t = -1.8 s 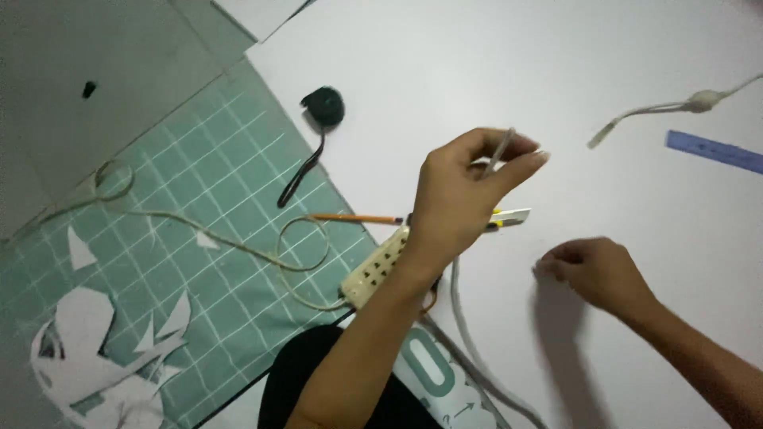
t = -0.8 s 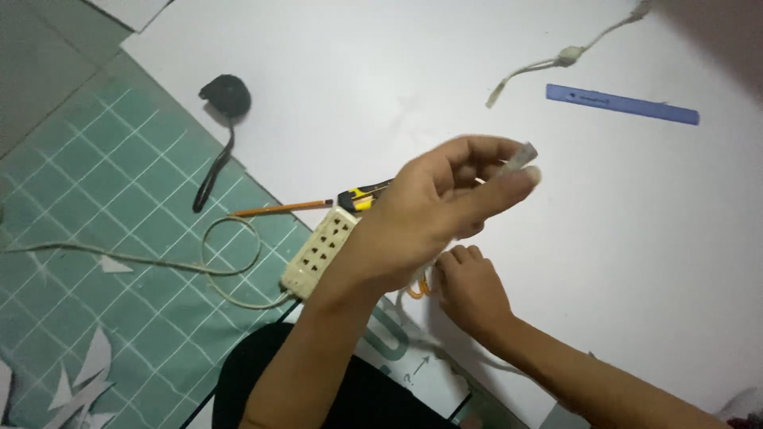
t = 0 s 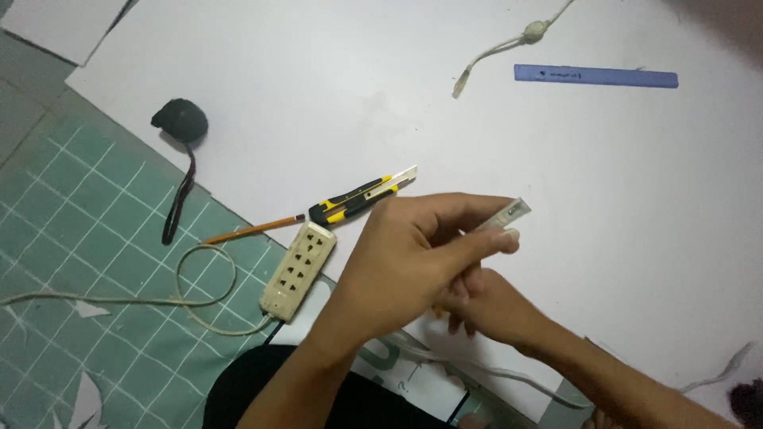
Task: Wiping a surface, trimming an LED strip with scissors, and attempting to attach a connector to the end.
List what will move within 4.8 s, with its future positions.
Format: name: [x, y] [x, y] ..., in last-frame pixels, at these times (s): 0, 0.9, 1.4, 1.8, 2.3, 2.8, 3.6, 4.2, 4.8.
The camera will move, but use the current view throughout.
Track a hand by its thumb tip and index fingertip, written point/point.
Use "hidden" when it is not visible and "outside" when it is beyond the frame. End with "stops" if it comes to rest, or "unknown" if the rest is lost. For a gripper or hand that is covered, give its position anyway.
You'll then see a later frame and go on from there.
white LED strip: [505, 214] [539, 253] [532, 249] [532, 253] [532, 255] [530, 249] [527, 258] [528, 271] [525, 276]
orange-handled scissors: [441, 310] [560, 297] [545, 307] [544, 309] [552, 304] [551, 302] [542, 311] [543, 318] [542, 319]
left hand: [503, 247]/[509, 212] [526, 270]/[525, 268] [522, 266]/[521, 257] [522, 271]/[521, 258] [519, 271]/[520, 260] [516, 268]/[519, 256] [506, 270]/[507, 264] [508, 283]/[508, 281] [505, 286]/[507, 285]
right hand: [440, 297]/[442, 310] [537, 371]/[505, 366] [502, 360]/[502, 380] [497, 360]/[496, 386] [489, 339]/[489, 373] [475, 337]/[478, 374] [484, 351]/[490, 390] [500, 366]/[498, 399] [499, 366]/[501, 399]

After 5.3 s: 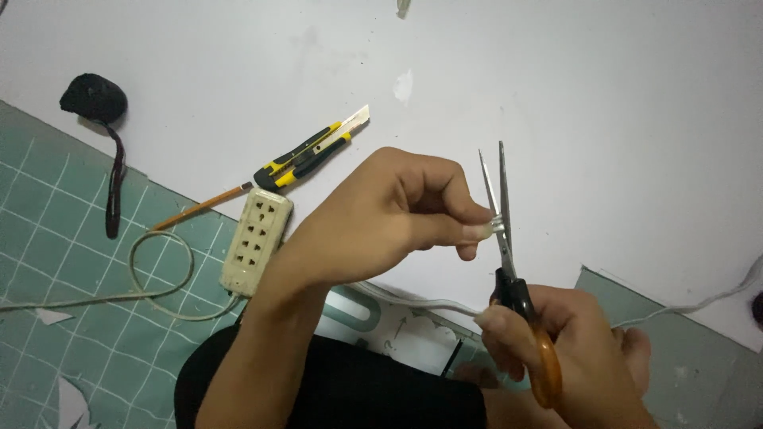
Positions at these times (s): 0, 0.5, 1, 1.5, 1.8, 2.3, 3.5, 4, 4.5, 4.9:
white LED strip: [495, 224] [499, 233] [509, 246] [466, 257] [461, 254] [469, 244] [409, 79] [407, 82] [404, 82] [456, 113]
orange-handled scissors: [508, 272] [520, 265] [579, 200] [505, 205] [506, 200] [523, 198] stops
left hand: [473, 237]/[474, 237] [477, 248]/[479, 246] [482, 250]/[487, 243] [446, 256]/[425, 234] [445, 257]/[422, 235] [452, 246]/[428, 223] [403, 99]/[403, 86] [403, 101]/[407, 79] [406, 105]/[407, 83] [453, 136]/[465, 102]
right hand: [488, 326]/[484, 342] [492, 298]/[508, 347] [522, 242]/[520, 261] [524, 251]/[533, 249] [529, 248]/[534, 255] [554, 161]/[553, 157] [624, 228]/[633, 219] [405, 176]/[406, 169] [419, 181]/[416, 169] [410, 185]/[402, 170]

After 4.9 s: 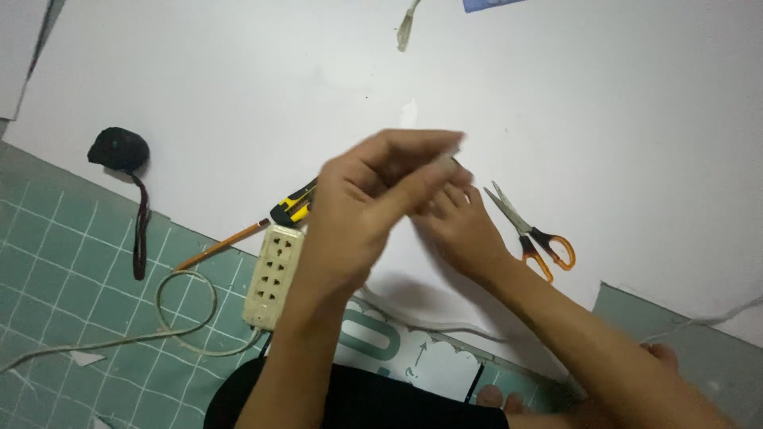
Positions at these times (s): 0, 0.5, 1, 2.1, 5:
white LED strip: [448, 155] [499, 201] [503, 222] [506, 235] [494, 263]
small metal two-pin connector: hidden hidden hidden [548, 244] [524, 278]
left hand: [447, 176]/[456, 144] [475, 209]/[504, 205] [500, 248]/[500, 209] [507, 259]/[514, 220] [479, 274]/[489, 238]
right hand: [420, 214]/[412, 200] [507, 200]/[495, 178] [595, 236]/[580, 229] [598, 246]/[573, 226] [567, 293]/[534, 278]

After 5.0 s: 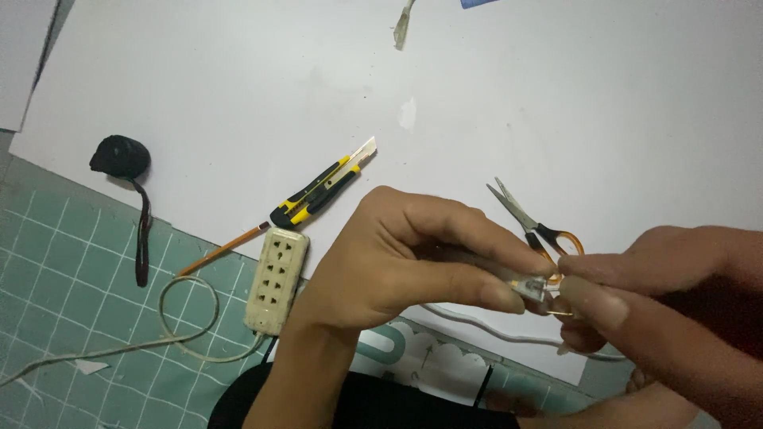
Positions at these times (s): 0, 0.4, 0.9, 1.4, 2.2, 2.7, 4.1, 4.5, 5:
white LED strip: [522, 285] [531, 277] [535, 263] [544, 262] [553, 269] [554, 264] [549, 258] [534, 263] [527, 272]
small metal two-pin connector: [557, 300] [561, 287] [576, 278] [591, 269] [608, 278] [604, 273] [586, 263] [592, 254] [600, 243]
left hand: [504, 297]/[516, 256] [512, 294]/[526, 255] [514, 289]/[531, 243] [530, 289]/[544, 239] [538, 294]/[553, 253] [540, 293]/[555, 247] [527, 283]/[547, 244] [516, 280]/[541, 248] [515, 290]/[533, 259]
right hand: [601, 306]/[562, 287] [594, 302]/[571, 281] [610, 305]/[605, 273] [627, 297]/[622, 261] [650, 286]/[624, 255] [640, 297]/[630, 248] [605, 278]/[621, 242] [585, 281]/[597, 264] [619, 272]/[639, 256]

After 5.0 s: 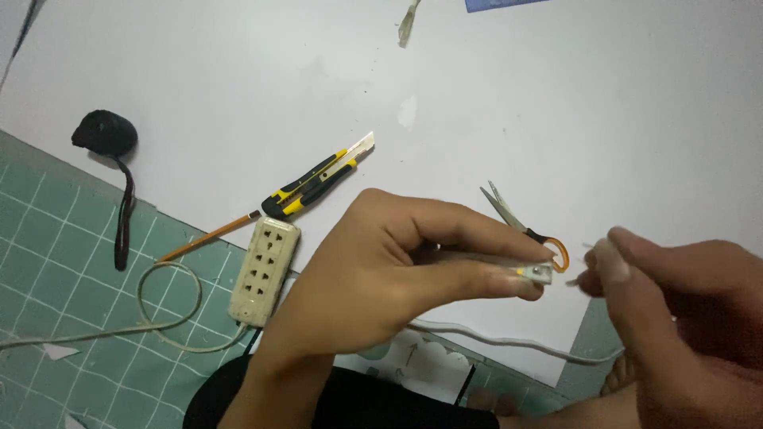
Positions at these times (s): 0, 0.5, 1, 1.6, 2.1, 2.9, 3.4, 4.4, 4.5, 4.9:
white LED strip: [529, 273] [536, 283] [534, 295] [534, 303] [538, 300] [544, 295] [546, 287] [548, 291] [548, 290] [557, 287]
small metal two-pin connector: [589, 250] [567, 301] [563, 313] [560, 323] [557, 320] [562, 314] [565, 302] [568, 305] [568, 304] [577, 299]
left hand: [518, 290]/[535, 260] [502, 291]/[530, 263] [498, 297]/[527, 272] [502, 305]/[521, 276] [506, 307]/[529, 275] [514, 305]/[537, 270] [522, 301]/[545, 265] [519, 306]/[540, 270] [520, 307]/[542, 268] [532, 307]/[549, 267]
right hand: [605, 278]/[625, 264] [603, 319]/[582, 288] [590, 321]/[571, 332] [569, 337]/[559, 346] [577, 321]/[572, 347] [584, 316]/[576, 342] [572, 324]/[594, 310] [579, 342]/[600, 303] [579, 337]/[609, 305] [595, 318]/[582, 325]

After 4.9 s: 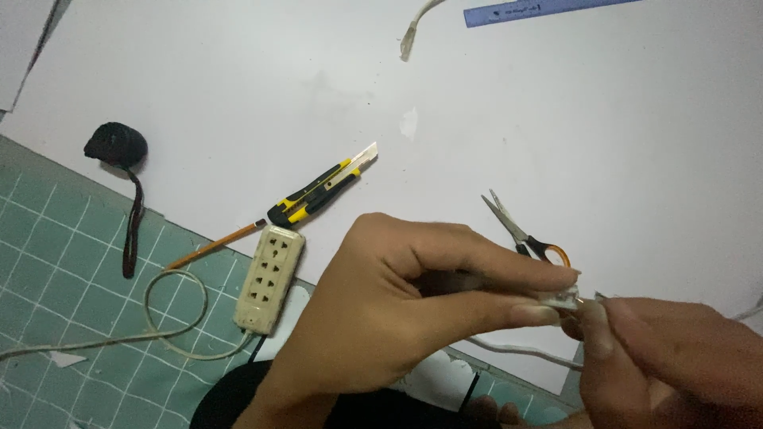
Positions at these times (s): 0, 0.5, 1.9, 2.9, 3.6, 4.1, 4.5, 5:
white LED strip: [556, 297] [559, 290] [544, 294] [524, 301] [531, 293] stops
small metal two-pin connector: [578, 307] [582, 304] [562, 309] [539, 315] [546, 301] [553, 293] stops
left hand: [531, 316]/[548, 277] [532, 309]/[549, 272] [512, 308]/[530, 276] [501, 308]/[520, 276] [507, 301]/[519, 272] [511, 294]/[525, 265] [506, 293]/[525, 265] [499, 294]/[521, 267]
right hand: [596, 326]/[583, 334] [600, 309]/[585, 328] [582, 339]/[580, 334] [560, 325]/[556, 349] [563, 341]/[553, 312] [568, 330]/[568, 305] [574, 326]/[597, 299] [572, 312]/[592, 302]

